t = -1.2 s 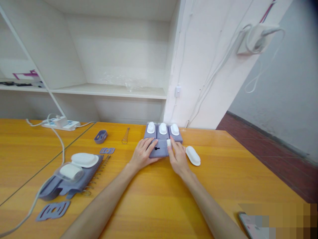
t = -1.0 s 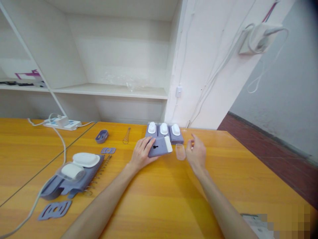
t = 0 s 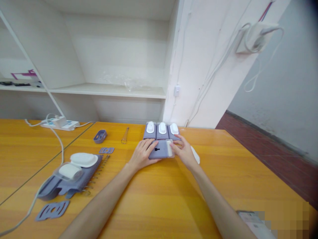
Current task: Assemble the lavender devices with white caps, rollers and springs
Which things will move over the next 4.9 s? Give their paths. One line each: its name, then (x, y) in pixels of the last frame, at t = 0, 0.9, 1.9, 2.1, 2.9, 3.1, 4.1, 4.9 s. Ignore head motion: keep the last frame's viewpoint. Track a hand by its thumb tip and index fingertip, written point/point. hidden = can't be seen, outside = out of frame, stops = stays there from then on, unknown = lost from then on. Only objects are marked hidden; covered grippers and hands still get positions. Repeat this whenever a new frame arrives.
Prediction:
lavender device body with white roller: (159, 149) (160, 151) (158, 153) stops
white oval cap: (195, 156) (188, 150) (159, 149) (158, 148) stops
left hand: (159, 159)/(158, 142) (161, 162)/(160, 144) (161, 159)/(155, 140) (160, 160)/(155, 140) (156, 151)/(154, 140) (154, 148)/(153, 140) (153, 153)/(154, 143) (157, 155)/(151, 145)
right hand: (172, 143)/(174, 135) (187, 152)/(189, 148) (159, 153)/(158, 145) (159, 152)/(158, 143) (160, 149)/(157, 142) (164, 145)/(162, 140) (162, 151)/(161, 142) (161, 151)/(162, 145)

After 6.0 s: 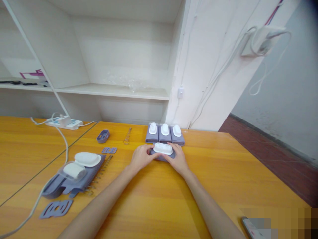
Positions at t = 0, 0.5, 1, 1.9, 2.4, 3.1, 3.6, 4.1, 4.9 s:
lavender device body with white roller: (161, 155) (163, 155) (164, 154) (168, 153) stops
white oval cap: (163, 148) (163, 148) (163, 147) (171, 144) stops
metal coil spring: (128, 135) (130, 131) (131, 133) (180, 150) (179, 150) (182, 149) (184, 150) (186, 151) (181, 153)
small lavender slotted plate: (109, 151) (109, 151) (109, 151) (109, 151) (131, 154) (150, 165) (163, 149) (166, 146) (166, 145)
left hand: (159, 153)/(155, 147) (134, 131)/(130, 132) (126, 139)/(126, 138) (142, 144)/(132, 144) (152, 163)/(144, 160) (148, 168)/(147, 162) (163, 149)/(161, 149) (168, 148)/(167, 145) (166, 147)/(164, 144)
right hand: (163, 154)/(167, 144) (164, 154)/(167, 145) (164, 154)/(169, 143) (170, 150)/(167, 152) (169, 149)/(166, 152) (175, 147)/(170, 151) (174, 148)/(171, 148) (176, 147)/(174, 145) (171, 150)/(170, 146)

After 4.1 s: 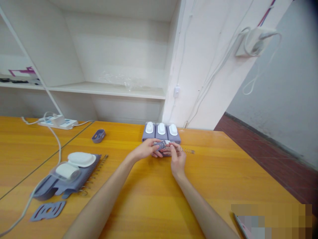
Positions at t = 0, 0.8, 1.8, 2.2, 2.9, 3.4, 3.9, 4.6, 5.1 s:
metal coil spring: (181, 150) (176, 152) (173, 154) (167, 158) (175, 155) stops
left hand: (164, 147)/(163, 144) (162, 146)/(160, 143) (161, 146)/(161, 141) (160, 144)/(159, 142) (160, 145)/(160, 138) (159, 142)/(158, 137) (160, 144)/(160, 138) stops
right hand: (172, 146)/(170, 144) (167, 149)/(165, 145) (160, 150)/(161, 145) (159, 152)/(159, 146) (162, 149)/(162, 144) stops

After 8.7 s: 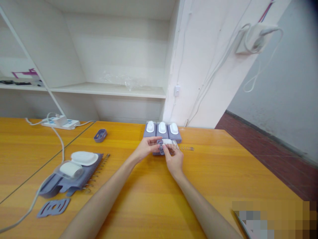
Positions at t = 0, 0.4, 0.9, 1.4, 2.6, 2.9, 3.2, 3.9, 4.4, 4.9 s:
metal coil spring: (179, 147) (175, 151) (174, 153) (176, 152) (174, 151) (172, 145) (172, 143) (170, 140) (169, 138) (168, 138)

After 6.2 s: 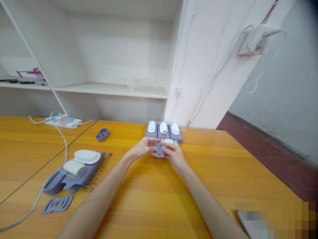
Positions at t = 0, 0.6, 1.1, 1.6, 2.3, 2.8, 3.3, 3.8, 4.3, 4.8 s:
metal coil spring: (163, 137) (174, 147) (172, 144) (170, 143) (169, 143) (169, 146) (169, 142) (169, 141) (171, 142) (169, 140)
small lavender slotted plate: (160, 149) (159, 145) (160, 146) (155, 144) (164, 135) (163, 135) (164, 131) (164, 129) (175, 131) (175, 128)
lavender oval cup: (103, 135) (103, 135) (103, 135) (103, 135) (103, 135) (103, 134) (137, 152) (140, 159) (145, 167) (159, 161)
left hand: (161, 150)/(163, 141) (162, 148)/(162, 139) (162, 146)/(162, 141) (156, 141)/(155, 137) (132, 133)/(126, 129) (113, 139)/(109, 135) (132, 155)/(136, 150) (136, 164)/(138, 151) (141, 171)/(145, 162) (157, 167)/(157, 159)
right hand: (163, 148)/(162, 145) (159, 149)/(160, 143) (159, 149)/(160, 146) (167, 148)/(169, 141) (170, 146)/(171, 138) (168, 148)/(167, 140) (168, 149)/(166, 140) (168, 146)/(167, 142) (169, 142)/(169, 140) (166, 143)/(167, 141)

